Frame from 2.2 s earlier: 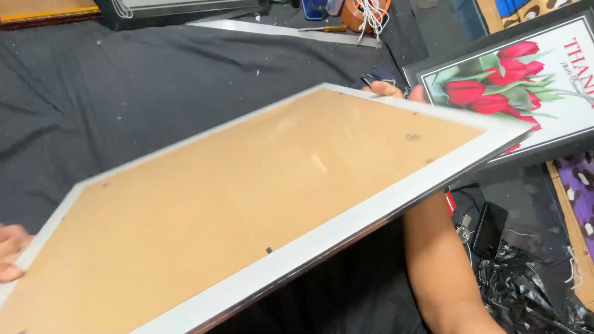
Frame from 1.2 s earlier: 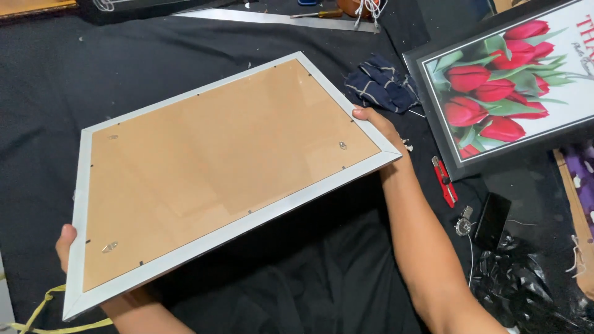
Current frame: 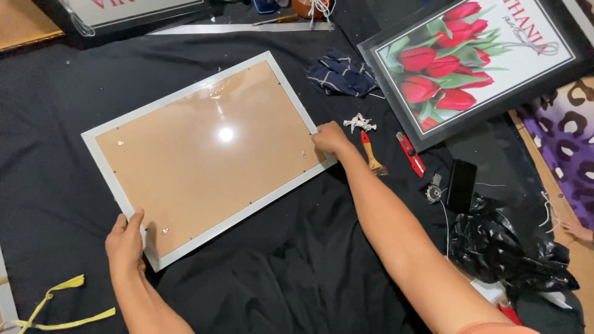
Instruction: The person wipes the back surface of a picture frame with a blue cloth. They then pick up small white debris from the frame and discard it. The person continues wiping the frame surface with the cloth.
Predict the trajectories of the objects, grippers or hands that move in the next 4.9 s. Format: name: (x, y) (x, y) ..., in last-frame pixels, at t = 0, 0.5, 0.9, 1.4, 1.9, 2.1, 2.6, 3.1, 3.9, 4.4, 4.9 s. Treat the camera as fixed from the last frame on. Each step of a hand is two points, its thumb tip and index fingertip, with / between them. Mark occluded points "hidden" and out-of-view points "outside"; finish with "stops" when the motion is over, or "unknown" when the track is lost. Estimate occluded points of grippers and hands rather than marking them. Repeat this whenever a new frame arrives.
blue checked cloth: (342, 74) (342, 74) (342, 74) (342, 74) (339, 68) (291, 81) (241, 215) (234, 176) (268, 178) (251, 165) (258, 201)
left hand: (140, 210)/(122, 217) (164, 198)/(123, 202) (171, 195)/(134, 194) (173, 198)/(137, 196) (177, 196)/(144, 192) (211, 191)/(202, 183) (216, 197)/(227, 194) (205, 175)/(208, 173) (226, 190)/(237, 186) (219, 177)/(217, 179) (216, 185)/(216, 187)
right hand: (319, 137)/(323, 141) (329, 108)/(334, 94) (321, 91)/(319, 75) (334, 110)/(336, 98) (329, 75)/(328, 60) (308, 112)/(296, 101) (268, 192)/(260, 165) (258, 146)/(258, 148) (282, 137)/(285, 136) (273, 129)/(268, 130) (277, 178)/(276, 175)

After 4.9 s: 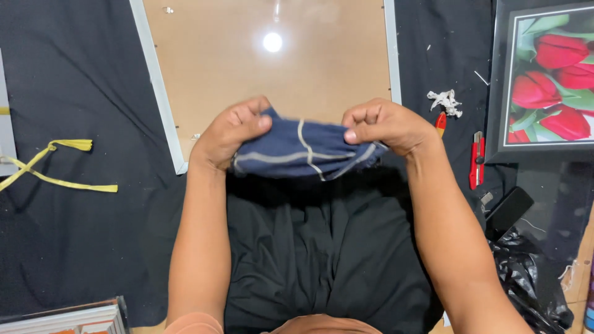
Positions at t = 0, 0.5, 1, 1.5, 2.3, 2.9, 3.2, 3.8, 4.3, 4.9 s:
blue checked cloth: (304, 148) (302, 130) (307, 116) (393, 107) (228, 134) (309, 116) (392, 90) (282, 112) (243, 118) (339, 56)
left hand: (273, 116)/(271, 117) (294, 102)/(285, 84) (350, 137)/(340, 101) (418, 137)/(423, 102) (240, 137)/(190, 144) (359, 122)/(343, 88) (416, 113)/(411, 76) (295, 132)/(260, 105) (248, 119)/(201, 119) (375, 74)/(369, 36)
right hand: (344, 135)/(345, 132) (350, 92)/(370, 71) (336, 88)/(345, 70) (338, 81)/(340, 64) (349, 100)/(357, 84) (322, 90)/(324, 73) (332, 78)/(331, 64) (334, 107)/(339, 93) (334, 131)/(340, 109) (334, 137)/(335, 119)

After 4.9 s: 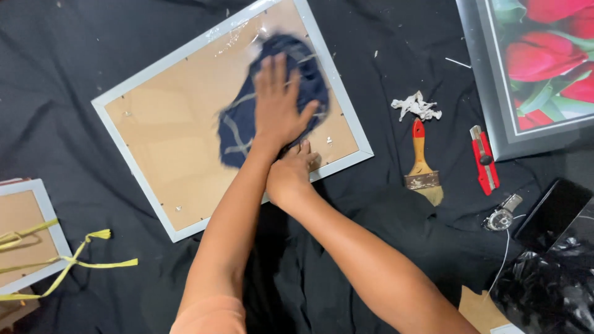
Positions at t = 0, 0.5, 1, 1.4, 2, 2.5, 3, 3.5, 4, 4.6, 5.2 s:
blue checked cloth: (271, 100) (242, 137) (227, 182) (201, 174) (153, 118) (201, 124) (189, 190) (297, 197) (276, 178) (252, 188) (297, 181)
left hand: (315, 104)/(296, 68) (256, 151)/(231, 122) (246, 196)/(209, 178) (206, 152)/(158, 150) (161, 93)/(118, 84) (236, 125)/(205, 98) (216, 193)/(179, 200) (354, 195)/(338, 171) (263, 201)/(238, 179) (277, 184)/(235, 176) (312, 201)/(300, 168)
right hand: (283, 184)/(288, 160) (277, 184)/(294, 151) (285, 191)/(299, 170) (283, 191)/(299, 164) (273, 192)/(293, 162) (274, 186)/(293, 172) (285, 187)/(301, 172) (284, 155)/(293, 131) (282, 144)/(297, 125) (271, 155)/(280, 130) (264, 144)/(274, 130)

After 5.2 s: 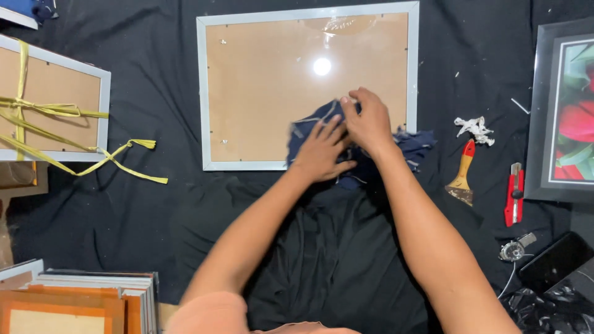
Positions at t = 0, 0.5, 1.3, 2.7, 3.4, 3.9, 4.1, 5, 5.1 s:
blue checked cloth: (348, 147) (337, 140) (238, 141) (251, 122) (357, 102) (273, 99) (248, 61) (299, 122) (313, 130)
left hand: (357, 168)/(354, 137) (209, 98)/(202, 103) (210, 86)/(191, 76) (197, 84)/(189, 84) (237, 106)/(207, 82) (220, 89)/(191, 77) (214, 84)/(191, 77) (253, 90)/(241, 69) (258, 93)/(239, 69)
right hand: (342, 99)/(349, 94) (330, 133)/(345, 101) (209, 163)/(204, 143) (205, 131)/(207, 98) (369, 86)/(401, 68) (243, 93)/(242, 67) (216, 65)/(218, 34) (295, 133)/(302, 96) (317, 128)/(330, 90)

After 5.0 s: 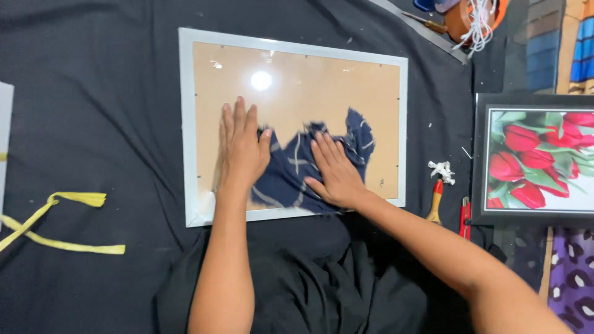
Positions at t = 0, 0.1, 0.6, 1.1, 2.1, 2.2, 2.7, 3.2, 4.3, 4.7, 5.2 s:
blue checked cloth: (311, 167) (322, 174) (369, 101) (367, 122) (371, 112) (385, 126) (329, 155) (272, 158) (242, 181) (217, 97) (222, 159)
left hand: (269, 133)/(251, 106) (273, 137)/(247, 106) (290, 158)/(246, 105) (288, 157)/(245, 105) (288, 159)/(246, 106) (287, 160)/(245, 106) (217, 119)/(162, 108) (231, 126)/(186, 104) (186, 107)/(166, 98) (129, 97)/(102, 92) (149, 98)/(119, 93)
right hand: (305, 178)/(315, 139) (325, 172)/(340, 134) (374, 78)/(401, 56) (379, 111)/(399, 91) (347, 98)/(374, 76) (366, 109)/(390, 92) (284, 150)/(309, 126) (254, 217)/(242, 183) (217, 229)/(193, 216) (173, 115)/(165, 94) (191, 234)/(180, 215)

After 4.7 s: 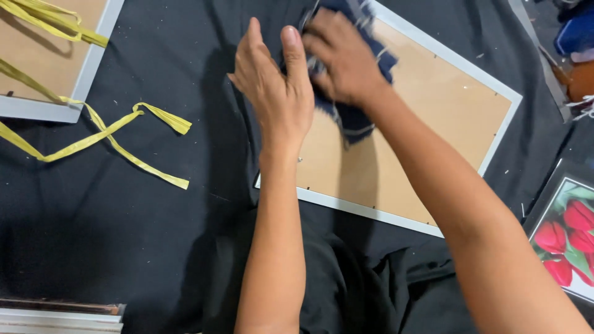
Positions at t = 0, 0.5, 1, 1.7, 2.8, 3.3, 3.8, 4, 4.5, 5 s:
blue checked cloth: (351, 70) (321, 134) (403, 62) (391, 93) (468, 146) (424, 189) (424, 189) (424, 189) (424, 189) (407, 198)
left hand: (292, 39)/(254, 18) (304, 47)/(267, 26) (340, 71)/(304, 43) (353, 104)/(317, 62) (351, 121)/(316, 68) (353, 215)/(346, 168) (362, 271)/(346, 232) (377, 290)/(363, 250) (367, 271)/(358, 238) (401, 242)/(416, 216)
right hand: (305, 72)/(298, 43) (268, 200)/(259, 176) (372, 33)/(392, 12) (377, 134)/(394, 103) (452, 185)/(464, 167) (400, 238)/(408, 209) (413, 267)/(415, 239) (416, 274)/(413, 249) (437, 267)/(433, 243) (442, 215)/(427, 194)

